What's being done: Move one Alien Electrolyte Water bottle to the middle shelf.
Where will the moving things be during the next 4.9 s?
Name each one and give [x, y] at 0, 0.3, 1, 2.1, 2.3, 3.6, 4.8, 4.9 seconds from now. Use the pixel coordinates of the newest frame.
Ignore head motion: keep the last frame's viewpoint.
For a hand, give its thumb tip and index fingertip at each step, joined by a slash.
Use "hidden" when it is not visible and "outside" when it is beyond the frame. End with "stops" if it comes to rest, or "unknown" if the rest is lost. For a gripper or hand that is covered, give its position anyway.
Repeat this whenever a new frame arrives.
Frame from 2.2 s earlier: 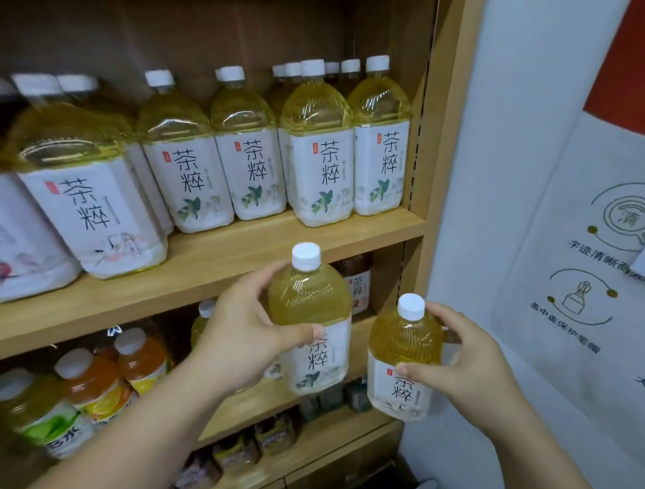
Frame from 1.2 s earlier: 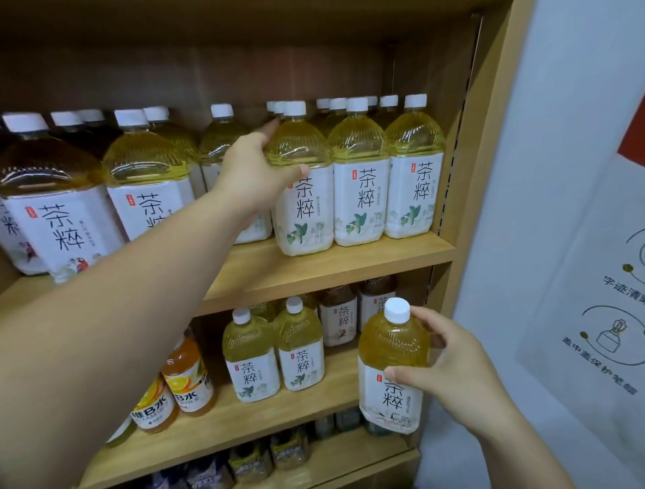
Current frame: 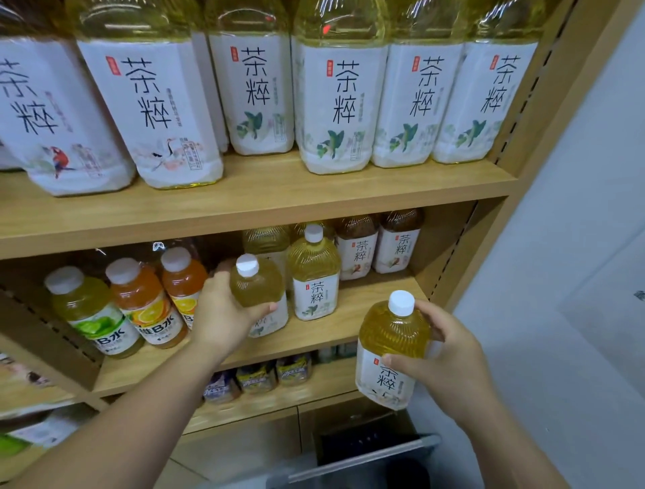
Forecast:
golden tea bottle with crane label: [391, 352] [343, 337] [353, 334] [394, 341] [398, 340] [318, 274] [321, 280] [321, 280]
green tea bottle with green bird label: [258, 295] [223, 334] [258, 290] [261, 282] stops
green tea bottle with green bird label: [314, 273] [314, 273] [314, 273] [320, 278] [315, 304] [241, 364] [269, 87] [272, 87]
left hand: [278, 305]/[245, 272] [248, 340]/[208, 294] [276, 295]/[252, 277] [328, 243]/[314, 242] [314, 280]/[308, 278] [231, 330]/[227, 320] outside outside
right hand: [380, 365]/[400, 303] [334, 353]/[348, 290] [344, 345]/[359, 289] [382, 352]/[406, 297] [386, 352]/[407, 295] [319, 270]/[323, 234] [281, 133]/[324, 52] [279, 135]/[326, 58]

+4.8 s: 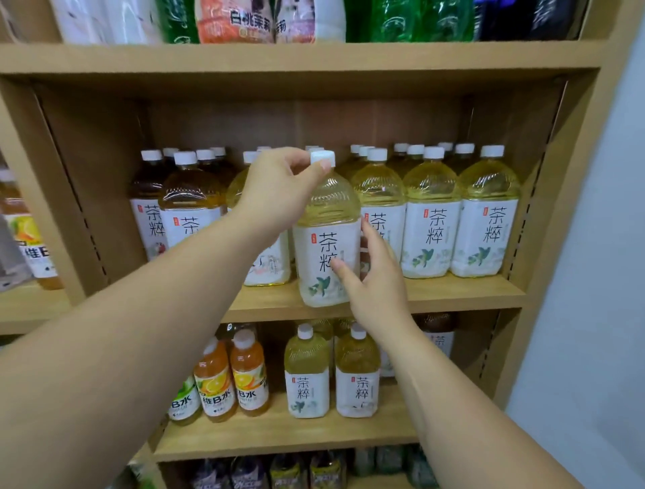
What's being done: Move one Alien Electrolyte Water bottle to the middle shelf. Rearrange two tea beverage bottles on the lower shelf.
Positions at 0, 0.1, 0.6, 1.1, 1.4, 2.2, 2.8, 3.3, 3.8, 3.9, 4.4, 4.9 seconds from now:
dark tea bottle with red parrot label: outside outside outside outside outside outside outside outside [97, 487] [94, 487] outside outside
left hand: [328, 161]/[326, 175] [332, 188]/[316, 164] [321, 259]/[289, 190] [305, 301]/[291, 268] [305, 389]/[292, 361] [294, 411]/[275, 386] outside outside/[50, 480] outside/[70, 473] outside/[69, 478] outside outside
right hand: [332, 257]/[361, 212] [330, 258]/[363, 214] [327, 259]/[358, 216] [370, 290]/[379, 275] [361, 392]/[386, 362] [354, 391]/[373, 370] outside outside/[92, 480] [77, 480]/[101, 465] [72, 481]/[95, 462] outside/[48, 488] outside

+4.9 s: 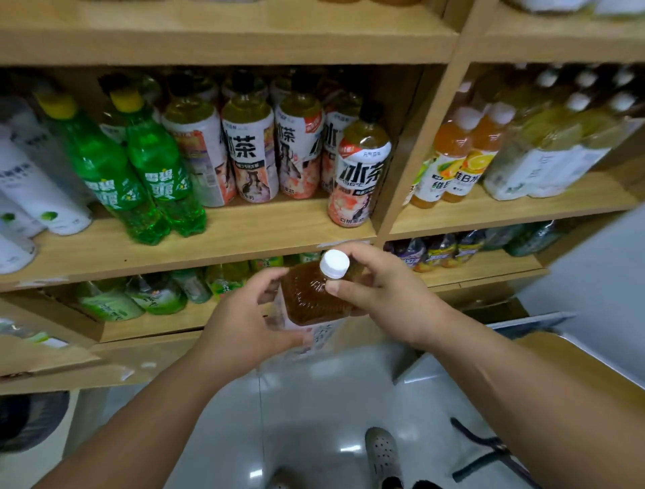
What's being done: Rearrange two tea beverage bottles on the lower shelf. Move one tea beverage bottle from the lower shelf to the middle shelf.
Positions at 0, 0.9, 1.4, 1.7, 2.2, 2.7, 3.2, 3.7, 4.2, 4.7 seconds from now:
dark tea bottle with red parrot label: [313, 301] [627, 193] outside [628, 163] [593, 148] [596, 145] outside outside outside hidden
left hand: [316, 347]/[297, 272] outside/[617, 157] outside [638, 173]/[636, 144] [570, 179]/[594, 134] [556, 175]/[588, 134] [592, 185]/[594, 145] outside unknown
right hand: [327, 283]/[325, 266] outside outside [625, 183]/outside [588, 171]/[610, 147] [592, 172]/[613, 143] outside outside unknown

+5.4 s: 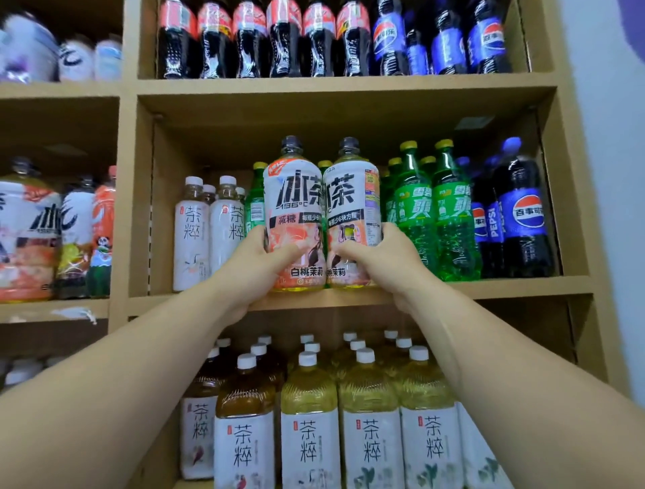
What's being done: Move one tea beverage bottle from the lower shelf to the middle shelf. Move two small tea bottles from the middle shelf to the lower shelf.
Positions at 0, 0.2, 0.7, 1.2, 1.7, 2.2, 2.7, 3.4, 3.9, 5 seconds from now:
peach iced tea bottle with black cap: [294, 217] [275, 205] outside outside outside outside outside outside outside outside
peach iced tea bottle with black cap: [352, 215] [343, 203] [144, 399] outside outside outside outside outside outside outside
left hand: [310, 243]/[301, 232] [287, 244]/[276, 220] outside/[5, 442] outside outside outside outside outside outside outside
right hand: [333, 249]/[358, 235] [318, 248]/[344, 228] outside/[149, 392] outside outside outside outside outside outside outside

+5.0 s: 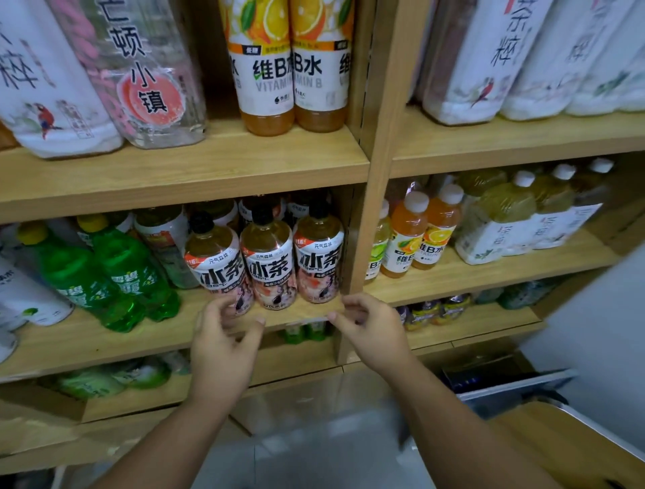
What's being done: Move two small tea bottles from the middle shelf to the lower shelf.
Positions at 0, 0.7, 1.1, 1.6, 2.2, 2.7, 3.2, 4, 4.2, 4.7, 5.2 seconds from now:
orange Vitamin B water bottle: [405, 235] [405, 235] [409, 225] [406, 236] [428, 259] [433, 240] [268, 61] [247, 52] [256, 61] [252, 54] [253, 48]
orange Vitamin B water bottle: [437, 227] [437, 227] [438, 226] [435, 230] [455, 248] [494, 247] [452, 184] [346, 49] [334, 42] [329, 46] [327, 37]
left hand: [261, 318]/[238, 297] [431, 278]/[417, 241] [446, 219]/[416, 194] [430, 216]/[415, 215] [450, 240]/[442, 222] [449, 197]/[424, 170] outside [265, 39]/outside [269, 105]/[219, 32] [263, 99]/[225, 42] [265, 108]/[227, 32]
right hand: [330, 311]/[342, 297] [445, 258]/[455, 250] [458, 211]/[463, 208] [440, 237]/[450, 199] [461, 242]/[468, 210] [513, 221]/[513, 186] [493, 131]/[507, 66] outside outside [310, 126]/[363, 20] [313, 123]/[345, 32]

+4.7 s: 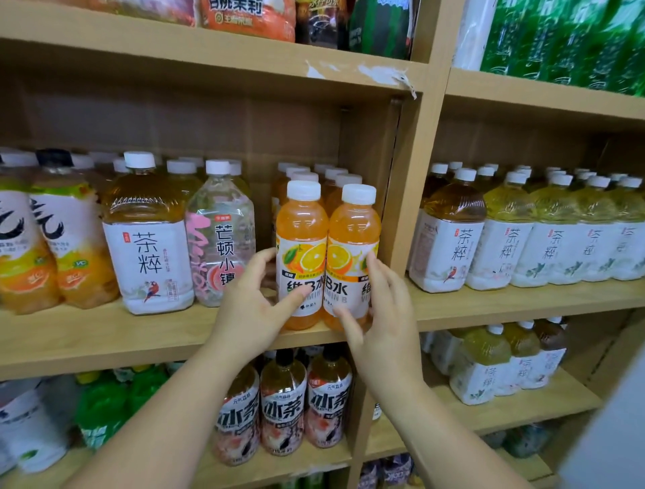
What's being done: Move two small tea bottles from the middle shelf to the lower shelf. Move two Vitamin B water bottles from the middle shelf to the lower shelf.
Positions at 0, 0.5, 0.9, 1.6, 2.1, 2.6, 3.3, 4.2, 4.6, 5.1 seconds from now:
amber tea bottle with red parrot label: [149, 237] [149, 237] [149, 237] [149, 237] [149, 237] [150, 234] [141, 248] [108, 262] [238, 340] [414, 448]
clear peach water bottle with pink label: [221, 235] [221, 235] [221, 235] [221, 235] [221, 235] [232, 235] [231, 240] [220, 274] [374, 351] [553, 433]
left hand: [308, 286]/[285, 249] [307, 289]/[286, 242] [307, 290]/[282, 248] [273, 305]/[233, 260] [130, 281]/[81, 234] [154, 274]/[126, 232] [138, 282]/[99, 228] [115, 292]/[76, 234] [227, 388]/[206, 299] [418, 479]/[370, 405]
right hand: [339, 305]/[374, 252] [339, 300]/[362, 253] [345, 295]/[364, 256] [338, 306]/[355, 270] [192, 300]/[215, 245] [200, 269]/[265, 235] [200, 273]/[255, 245] [181, 302]/[262, 254] [362, 403]/[412, 334] [573, 477]/[574, 407]

